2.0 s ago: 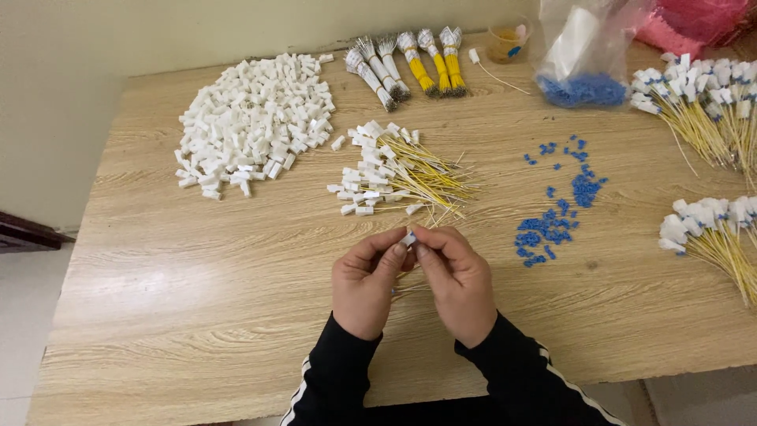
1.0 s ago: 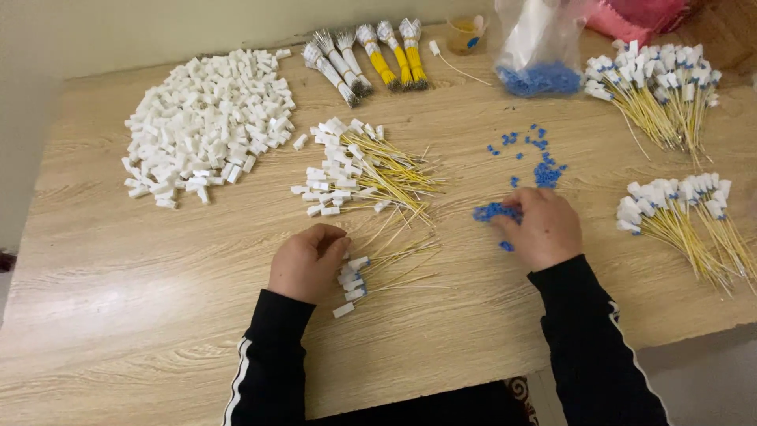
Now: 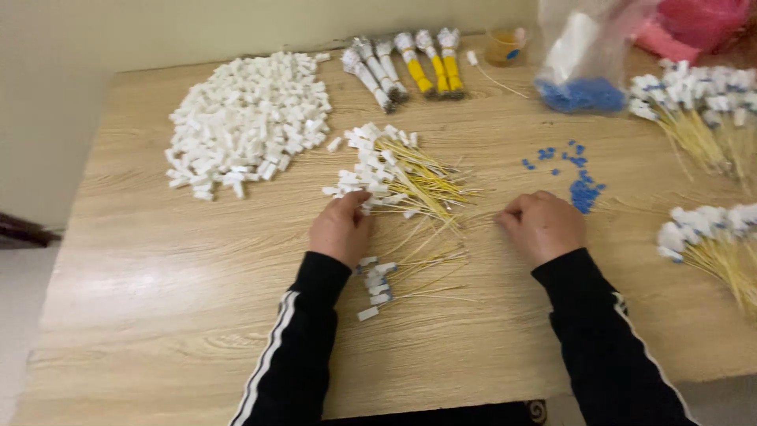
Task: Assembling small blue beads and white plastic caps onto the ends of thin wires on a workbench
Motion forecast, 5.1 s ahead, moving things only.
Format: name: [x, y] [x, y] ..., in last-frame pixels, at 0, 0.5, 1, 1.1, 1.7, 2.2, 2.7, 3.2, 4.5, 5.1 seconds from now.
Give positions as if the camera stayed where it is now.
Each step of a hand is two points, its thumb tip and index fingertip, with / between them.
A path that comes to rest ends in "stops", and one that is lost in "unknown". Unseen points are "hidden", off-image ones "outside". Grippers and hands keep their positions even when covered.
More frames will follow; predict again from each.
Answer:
white plastic cap with thin wires: hidden [371, 213] [392, 235] [399, 238] [422, 246] [422, 247] [420, 246] [414, 293] stops
white plastic cap with thin wires: hidden hidden hidden hidden hidden hidden hidden hidden [367, 201] [341, 223]
left hand: [367, 218]/[366, 197] [376, 212]/[371, 204] [398, 239]/[392, 218] [401, 239]/[394, 219] [412, 250]/[406, 237] [413, 254]/[407, 242] [400, 252]/[399, 244] [380, 248]/[378, 236] [366, 208]/[364, 193] [336, 233]/[328, 220]
right hand: [500, 217]/[508, 213] [500, 218]/[501, 211] [426, 247]/[426, 221] [420, 244]/[418, 232] [421, 239]/[421, 230] [426, 244]/[427, 240] [420, 251]/[415, 241] [494, 231]/[502, 228] [458, 225]/[453, 215] [496, 217]/[490, 212]

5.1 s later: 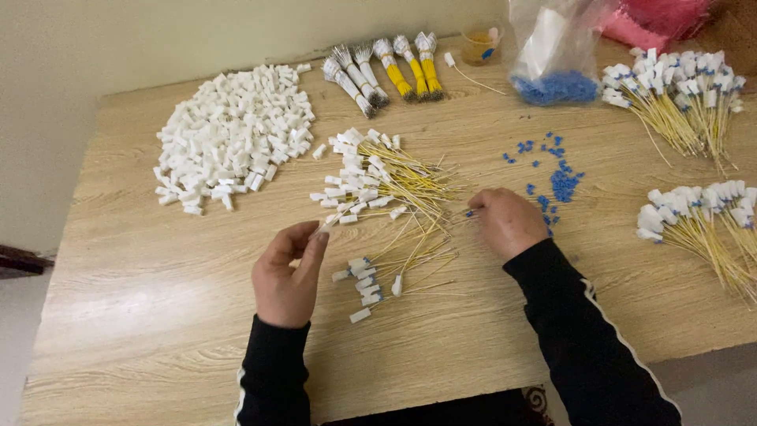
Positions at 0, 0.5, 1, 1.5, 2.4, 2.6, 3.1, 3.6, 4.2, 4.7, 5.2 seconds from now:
white plastic cap with thin wires: [325, 226] [373, 242] [390, 246] [393, 244] [390, 243] [387, 242] [373, 260] hidden hidden hidden hidden
white plastic cap with thin wires: hidden hidden hidden hidden hidden hidden hidden [354, 217] [353, 221] [366, 230] [390, 244]
small blue bead: [470, 213] hidden hidden hidden [395, 239] [390, 239] hidden hidden hidden hidden hidden
small blue bead: hidden hidden hidden hidden hidden hidden hidden hidden [426, 225] [417, 234] [405, 244]
left hand: [321, 236]/[313, 224] [378, 250]/[373, 235] [397, 254]/[391, 238] [394, 251]/[393, 239] [384, 249]/[388, 239] [386, 250]/[388, 240] [376, 262]/[373, 251] [357, 226]/[354, 210] [363, 228]/[352, 219] [367, 235]/[363, 215] [384, 249]/[384, 237]
right hand: [480, 211]/[475, 206] [468, 215]/[472, 212] [408, 241]/[410, 228] [403, 242]/[397, 232] [397, 245]/[396, 235] [398, 255]/[391, 239] [503, 218]/[506, 204] [495, 211]/[505, 209] [430, 230]/[420, 217] [423, 235]/[409, 225] [408, 249]/[407, 240]

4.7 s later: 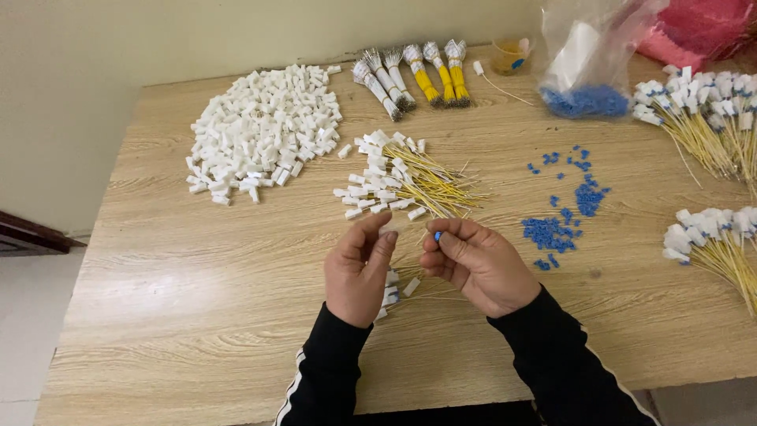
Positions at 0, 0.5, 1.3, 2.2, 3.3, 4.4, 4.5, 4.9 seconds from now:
white plastic cap with thin wires: [388, 228] [410, 243] [406, 247] [410, 242] [402, 252] hidden hidden hidden
small blue bead: [438, 235] [425, 244] [413, 241] [413, 238] hidden hidden hidden hidden
left hand: [389, 232]/[386, 214] [403, 248]/[404, 237] [387, 243]/[408, 240] [399, 246]/[408, 233] [394, 250]/[406, 243] [367, 174]/[367, 154] [383, 163]/[383, 152] [393, 169]/[397, 167]
right hand: [444, 237]/[430, 226] [427, 250]/[427, 241] [422, 241]/[417, 233] [418, 250]/[412, 231] [411, 288]/[404, 248] [522, 253]/[531, 248] [526, 251]/[530, 250] [523, 248]/[528, 243]

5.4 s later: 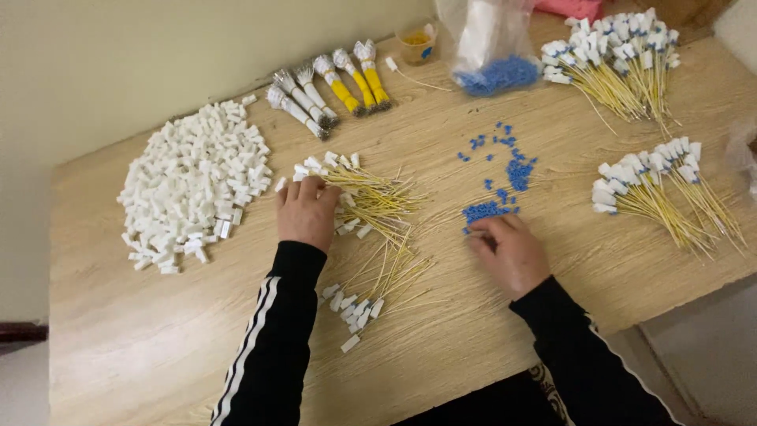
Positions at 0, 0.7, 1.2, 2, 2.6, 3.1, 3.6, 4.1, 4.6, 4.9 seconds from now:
white plastic cap with thin wires: hidden [325, 193] [338, 242] [357, 260] [356, 259] hidden hidden hidden hidden hidden
white plastic cap with thin wires: hidden hidden hidden hidden hidden hidden hidden hidden [346, 234] [340, 275]
small blue bead: hidden hidden [349, 245] [361, 255] [357, 258] hidden hidden hidden hidden hidden
small blue bead: hidden hidden hidden hidden hidden hidden hidden hidden [422, 252] [380, 269]
left hand: [337, 200]/[335, 193] [334, 203]/[320, 185] [336, 250]/[333, 238] [354, 267]/[352, 253] [351, 263]/[350, 254] [332, 256]/[328, 249] [325, 213]/[329, 195] [329, 214]/[329, 201] [348, 244]/[341, 229] [332, 275]/[340, 261]
right hand: [474, 242]/[475, 226] [443, 240]/[444, 236] [360, 251]/[357, 242] [365, 261]/[357, 248] [369, 288]/[357, 252] [485, 250]/[497, 243] [492, 249]/[493, 244] [486, 246]/[487, 242] [425, 256]/[419, 246] [381, 274]/[381, 265]

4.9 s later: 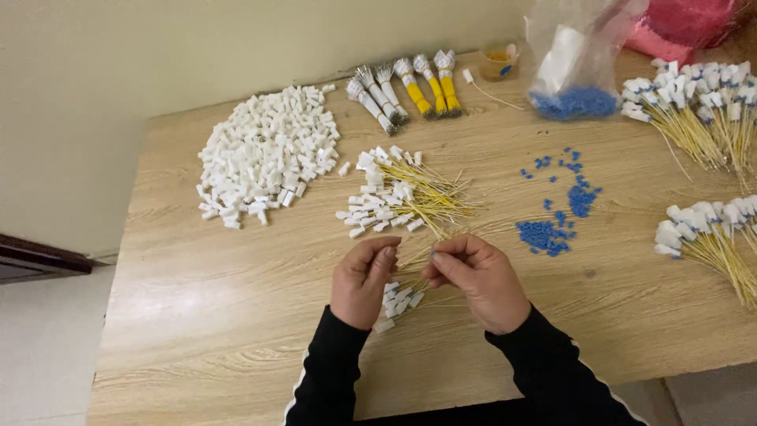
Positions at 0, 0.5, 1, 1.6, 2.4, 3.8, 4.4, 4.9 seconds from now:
white plastic cap with thin wires: [395, 251] [418, 269] [419, 271] [419, 267] hidden hidden hidden hidden
small blue bead: [433, 253] [429, 260] [424, 268] [421, 267] hidden hidden hidden hidden
left hand: [388, 249]/[396, 239] [423, 279]/[419, 258] [420, 279]/[419, 259] [420, 273]/[417, 256] [397, 199]/[399, 186] [401, 274]/[398, 254] [412, 280]/[410, 262] [405, 273]/[403, 260]
right hand: [433, 258]/[434, 250] [427, 266]/[425, 258] [431, 272]/[423, 257] [432, 276]/[422, 257] [537, 259]/[539, 249] [417, 265]/[417, 251] [425, 269]/[417, 254] [418, 281]/[408, 257]

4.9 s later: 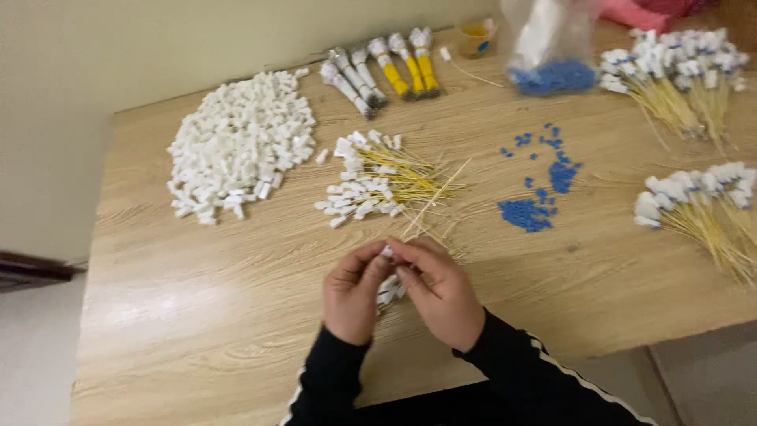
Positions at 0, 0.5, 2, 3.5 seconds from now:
white plastic cap with thin wires: hidden hidden [400, 253] [369, 261]
left hand: [387, 261]/[385, 247] [360, 230]/[359, 215] [397, 267]/[392, 259] [368, 273]/[370, 269]
right hand: [400, 268]/[388, 244] [491, 205]/[500, 196] [411, 257]/[416, 248] [477, 237]/[473, 229]

